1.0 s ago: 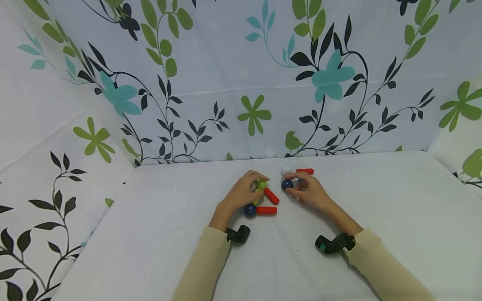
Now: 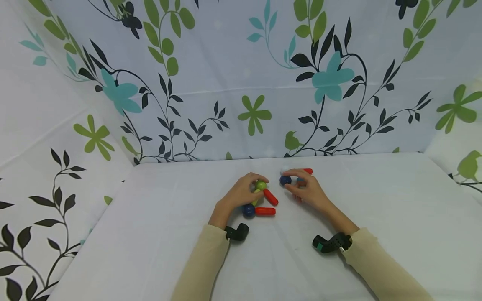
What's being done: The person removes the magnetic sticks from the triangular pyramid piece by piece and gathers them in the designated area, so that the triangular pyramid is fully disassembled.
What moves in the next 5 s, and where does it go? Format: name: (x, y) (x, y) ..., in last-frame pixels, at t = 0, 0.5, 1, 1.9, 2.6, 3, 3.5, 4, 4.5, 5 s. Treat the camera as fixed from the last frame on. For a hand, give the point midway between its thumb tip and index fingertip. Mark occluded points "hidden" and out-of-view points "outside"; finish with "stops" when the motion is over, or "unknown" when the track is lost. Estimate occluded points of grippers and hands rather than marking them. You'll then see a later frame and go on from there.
red magnetic stick: (270, 197) (270, 197) (269, 196) (272, 196) (277, 198) (283, 197) (293, 194) (305, 190) (308, 191) (311, 191)
lime green ball: (261, 186) (261, 186) (261, 187) (261, 187) (261, 188) (261, 187) (261, 188) (261, 188) (263, 188) (269, 192)
right hand: (280, 181) (274, 191) (265, 196) (269, 196) (272, 198) (278, 198) (288, 195) (300, 191) (305, 190) (307, 190)

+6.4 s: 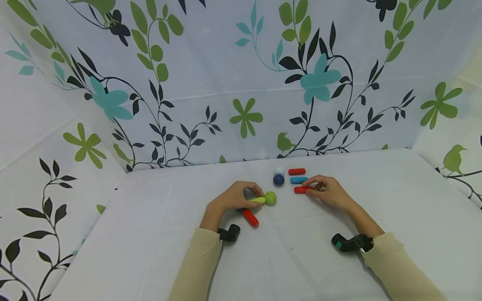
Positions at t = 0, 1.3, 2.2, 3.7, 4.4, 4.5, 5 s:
lime green ball: (270, 198) (281, 203) (281, 202) (280, 193) stops
yellow-green magnetic stick: (257, 200) (266, 203) (266, 203) (263, 203) (264, 209) stops
left hand: (257, 201) (269, 204) (269, 203) (268, 204) (267, 202) (267, 201) (262, 198)
right hand: (301, 188) (282, 200) (277, 203) (275, 194) stops

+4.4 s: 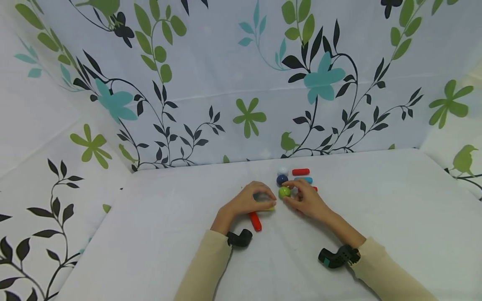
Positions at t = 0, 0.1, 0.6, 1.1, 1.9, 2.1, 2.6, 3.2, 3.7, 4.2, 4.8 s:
yellow-green magnetic stick: (267, 209) (267, 209) (266, 207) (265, 207) (265, 209) (265, 210) (263, 216) (261, 223) (259, 226) stops
light blue magnetic stick: (257, 197) (257, 197) (254, 195) (253, 195) (255, 195) (257, 197) (262, 199) (267, 207) (269, 211) (269, 215) (272, 214)
red magnetic stick: (255, 222) (255, 221) (255, 221) (255, 221) (253, 222) (251, 223) (246, 223) (243, 225) stops
left hand: (270, 202) (270, 202) (265, 198) (252, 201) (248, 204) (248, 203) (250, 204) (251, 207) stops
right hand: (280, 193) (280, 193) (280, 192) (280, 192) (281, 191) (281, 189) (278, 194) (267, 209) (266, 212) stops

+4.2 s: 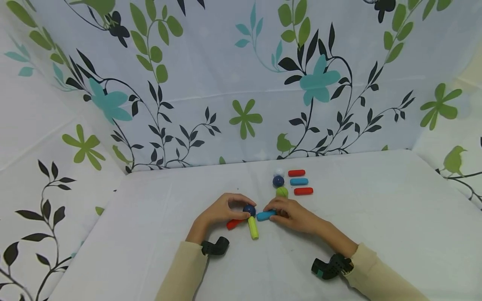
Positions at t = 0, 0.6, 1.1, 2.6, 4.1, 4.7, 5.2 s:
yellow-green magnetic stick: (253, 228) (254, 227) (254, 228) (258, 225) (266, 220) (270, 218) (273, 219)
light blue magnetic stick: (266, 216) (268, 215) (275, 216) (303, 205) (308, 203) stops
red magnetic stick: (235, 224) (236, 225) (235, 225) (238, 227) (250, 230) (257, 232) (260, 233)
right hand: (263, 216) (265, 214) (273, 215) (301, 206) (305, 200) (298, 206) (288, 216)

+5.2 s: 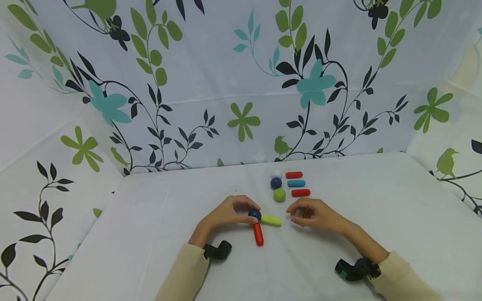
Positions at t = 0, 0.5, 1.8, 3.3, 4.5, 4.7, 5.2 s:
yellow-green magnetic stick: (271, 220) (274, 221) (276, 222) (298, 218) (306, 215) stops
red magnetic stick: (258, 234) (261, 235) (262, 237) (263, 237) (265, 236) (268, 237) (273, 233)
right hand: (286, 217) (277, 222) (275, 222) (296, 218) (305, 214) stops

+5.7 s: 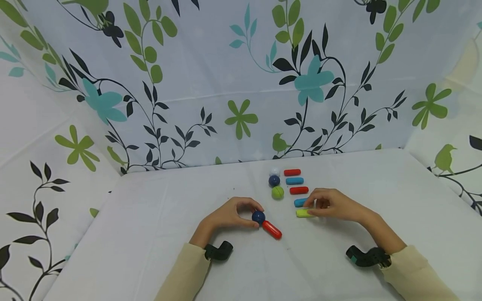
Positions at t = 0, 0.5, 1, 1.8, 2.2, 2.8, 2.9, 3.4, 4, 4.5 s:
red magnetic stick: (272, 230) (281, 231) (283, 232) (286, 233) (290, 233) (302, 225) (304, 225) (311, 226) stops
dark blue ball: (258, 217) (266, 220) (267, 223) (271, 226) (271, 226) (271, 226) (270, 226) (271, 226) (271, 226) (274, 219)
left hand: (257, 218) (264, 220) (266, 223) (269, 226) unknown
right hand: (302, 210) (289, 218) (280, 231) (280, 233) (283, 233) (296, 227) (298, 226) (303, 226) stops

